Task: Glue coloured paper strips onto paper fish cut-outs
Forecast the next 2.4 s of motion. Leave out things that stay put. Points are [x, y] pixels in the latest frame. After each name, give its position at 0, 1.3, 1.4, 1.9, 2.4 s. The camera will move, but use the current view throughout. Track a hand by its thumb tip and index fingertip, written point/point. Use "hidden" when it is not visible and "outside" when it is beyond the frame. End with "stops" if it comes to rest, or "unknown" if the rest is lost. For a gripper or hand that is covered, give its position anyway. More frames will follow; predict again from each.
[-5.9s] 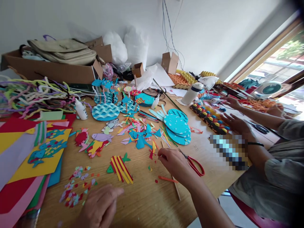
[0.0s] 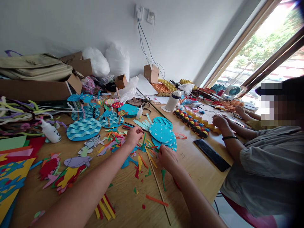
short yellow paper strip: [144, 137] [110, 177] [109, 178] [106, 180] [107, 183]
left hand: [146, 131]/[145, 129] [113, 168]/[109, 167] [112, 170]/[107, 168] [110, 173]/[105, 173] [104, 174]/[103, 178]
right hand: [160, 151]/[159, 152] [112, 182]/[113, 180] [114, 183]/[113, 179] [113, 186]/[108, 191] [112, 189]/[108, 193]

